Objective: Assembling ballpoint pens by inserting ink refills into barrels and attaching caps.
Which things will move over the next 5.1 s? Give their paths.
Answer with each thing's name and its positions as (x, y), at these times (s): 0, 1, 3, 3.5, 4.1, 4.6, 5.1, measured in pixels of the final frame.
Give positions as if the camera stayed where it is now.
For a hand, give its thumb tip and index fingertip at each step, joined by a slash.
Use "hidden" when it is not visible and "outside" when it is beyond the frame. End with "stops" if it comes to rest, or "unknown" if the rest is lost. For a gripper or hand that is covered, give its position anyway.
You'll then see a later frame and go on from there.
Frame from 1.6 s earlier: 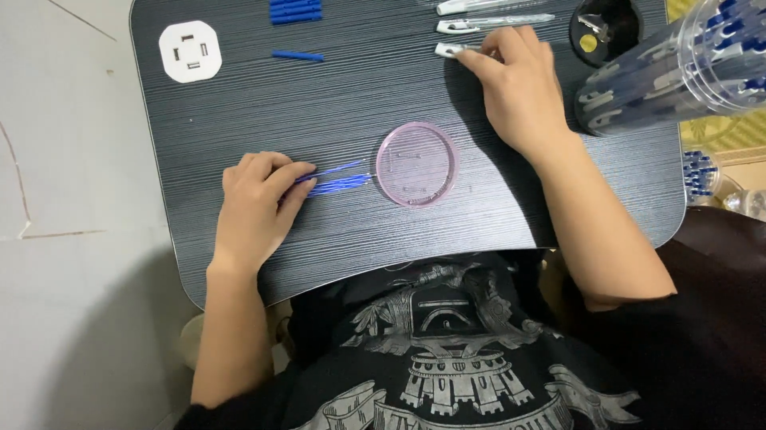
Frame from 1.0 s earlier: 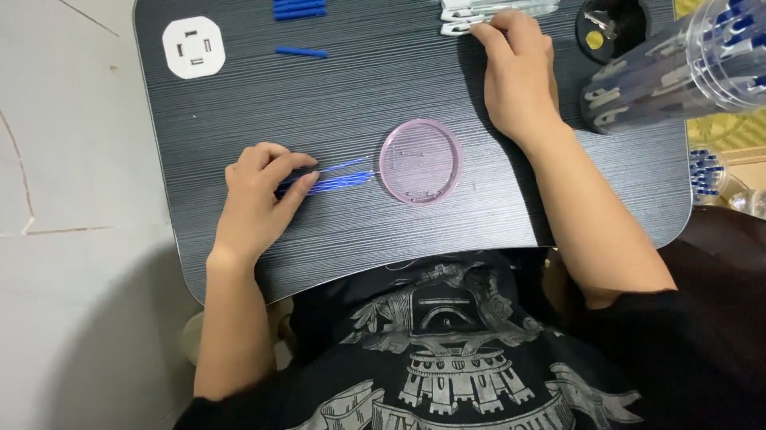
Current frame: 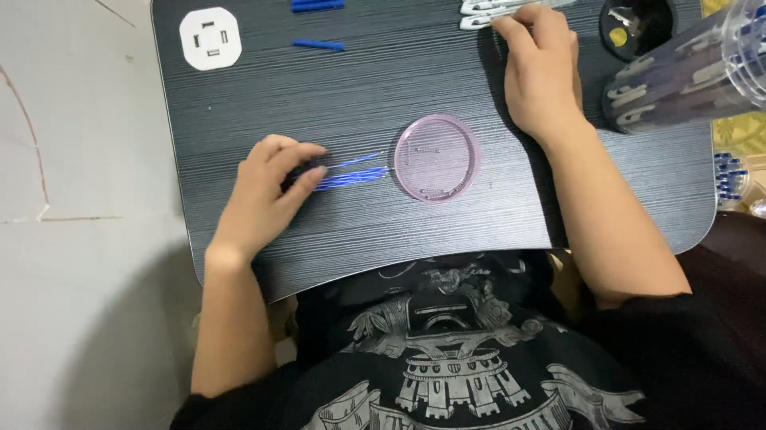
clear pen barrel with white clip: (493, 20) outside stops
blue pen plunger: (318, 44) (320, 21) (324, 5) stops
clear pen barrel with white clip: hidden hidden hidden outside (458, 236) (460, 252) (451, 242)
left hand: (318, 168)/(325, 152) (325, 63)/(326, 31) (331, 72)/(321, 36) (367, 194)/(371, 145) (444, 253)/(445, 226) (439, 254)/(446, 252) (430, 234)/(431, 246)

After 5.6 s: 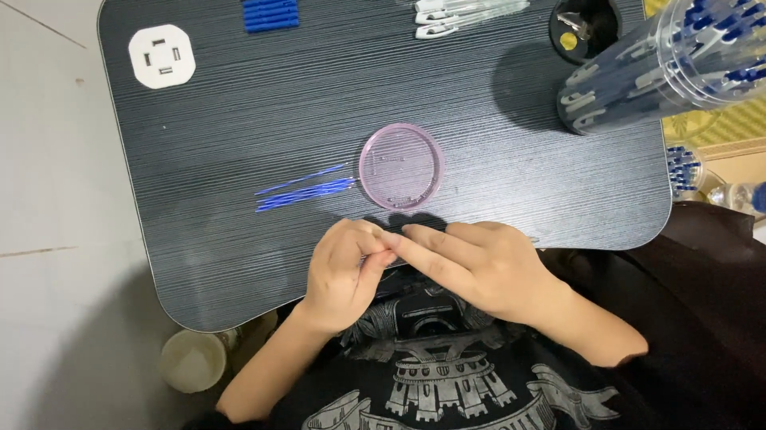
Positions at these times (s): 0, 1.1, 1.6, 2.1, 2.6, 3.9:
clear pen barrel with white clip: (419, 245) (473, 216) (473, 216) (474, 215) (473, 209) (496, 98)
blue ink refill: hidden (431, 207) (433, 209) (432, 208) (431, 204) (305, 180)
left hand: (389, 242)/(381, 258) (258, 42)/(250, 43) (267, 45)/(254, 42) (277, 34)/(264, 35) (326, 89)/(326, 98) (265, 191)/(263, 188)
right hand: (433, 256)/(391, 237) (471, 214)/(438, 199) (469, 218)/(440, 202) (469, 217)/(439, 202) (466, 214)/(437, 196) (477, 103)/(486, 107)

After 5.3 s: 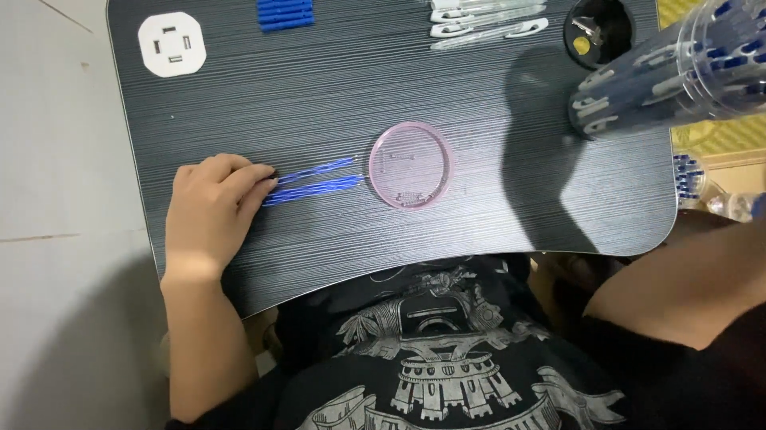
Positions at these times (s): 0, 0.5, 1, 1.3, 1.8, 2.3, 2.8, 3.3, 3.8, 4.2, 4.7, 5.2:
clear pen barrel with white clip: hidden hidden (417, 207) (411, 248) (428, 215) (489, 190) (487, 192) (467, 206) (468, 207) (493, 182) (498, 177) (485, 178)
blue pen plunger: hidden hidden hidden hidden (376, 213) (289, 50) (291, 33) stops
blue ink refill: hidden hidden hidden hidden hidden (442, 182) (438, 183) (408, 205) (376, 206) (313, 190) stops
left hand: (272, 180)/(268, 175) (274, 181)/(271, 174) (355, 231)/(356, 209) (389, 254)/(388, 253) (351, 203)/(353, 216) (270, 56)/(264, 58) (266, 37)/(259, 23) (387, 225)/(380, 205) (337, 209)/(342, 211) (263, 192)/(262, 199) (266, 189)/(263, 191) (267, 191)/(265, 192)

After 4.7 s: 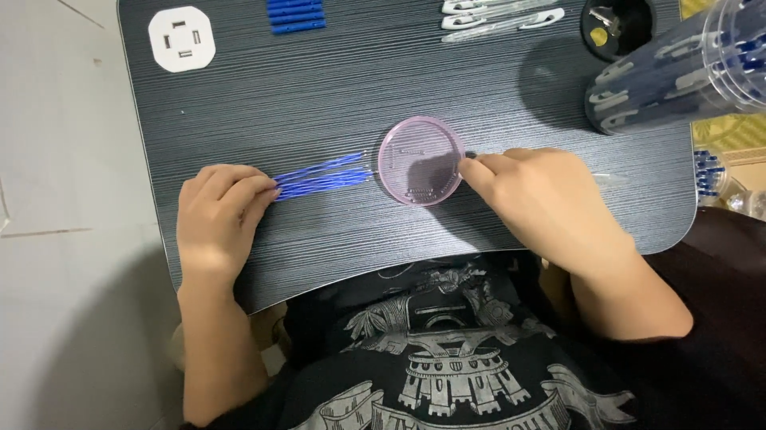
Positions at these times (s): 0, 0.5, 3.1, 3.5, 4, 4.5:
clear pen barrel with white clip: (509, 173) (495, 174) (501, 47) stops
clear pen barrel with white clip: hidden hidden hidden (404, 235) (421, 213) (495, 177)
blue pen plunger: hidden hidden hidden hidden (380, 212) (306, 104)
left hand: (274, 183)/(271, 186) (274, 185)/(273, 187) (312, 203)/(306, 185) (382, 235)/(380, 231) (368, 206)/(370, 216) (291, 112)/(279, 113)
right hand: (520, 178)/(478, 172) (511, 172)/(488, 183) (704, 235)/(697, 242) (414, 237)/(383, 213) (424, 222)/(395, 218) (502, 178)/(460, 170)

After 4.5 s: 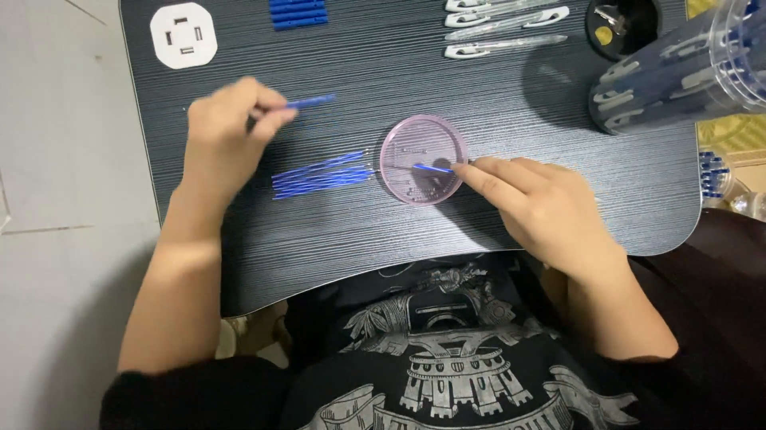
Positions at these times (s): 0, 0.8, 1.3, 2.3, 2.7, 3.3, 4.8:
clear pen barrel with white clip: (506, 45) (506, 45) (506, 45) (506, 45) (499, 41) (490, 38) (505, 27)
clear pen barrel with white clip: (497, 177) (493, 182) (480, 181) (482, 70) (476, 71) (481, 58) (514, 39)
blue pen plunger: (308, 103) (301, 30) stops
blue ink refill: (445, 170) (439, 176) (371, 183) (323, 180) (323, 182) (323, 182) hidden
left hand: (292, 111)/(280, 111) (320, 66)/(317, 73) (299, 190)/(320, 193) (283, 187)/(276, 183) (281, 187)/(276, 187) (279, 185)/(275, 188) (277, 183)/(272, 173)
right hand: (504, 177)/(461, 169) (486, 184)/(452, 172) (470, 191)/(431, 172) (489, 60)/(483, 66) (479, 65)/(476, 68) (490, 53)/(481, 54) (604, 54)/(608, 49)

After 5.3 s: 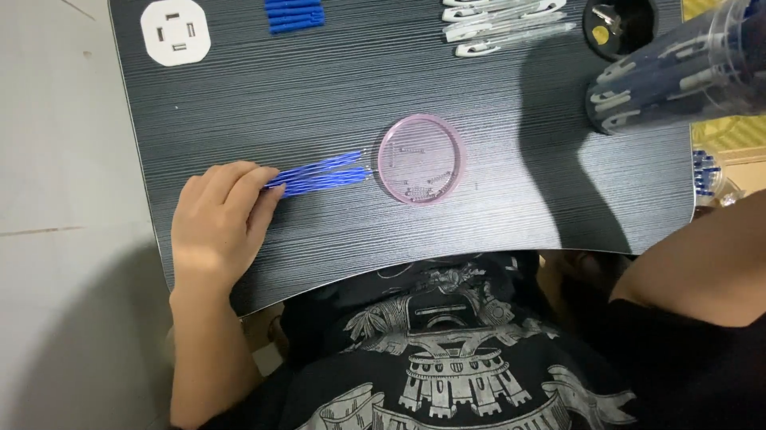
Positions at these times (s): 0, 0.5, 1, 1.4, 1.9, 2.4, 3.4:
clear pen barrel with white clip: hidden (608, 246) (465, 220) (482, 209) (525, 170) (519, 164) (500, 173)
blue pen plunger: hidden (537, 253) (432, 242) (423, 204) (307, 197) (291, 87) (299, 31)
blue ink refill: hidden (650, 243) (482, 210) (506, 213) (433, 185) (477, 171) (485, 177)
left hand: (280, 191)/(272, 177) (394, 267)/(395, 240) (413, 256)/(410, 245) (378, 198)/(393, 205) (252, 196)/(268, 196) (267, 97)/(267, 94) (320, 73)/(317, 73)

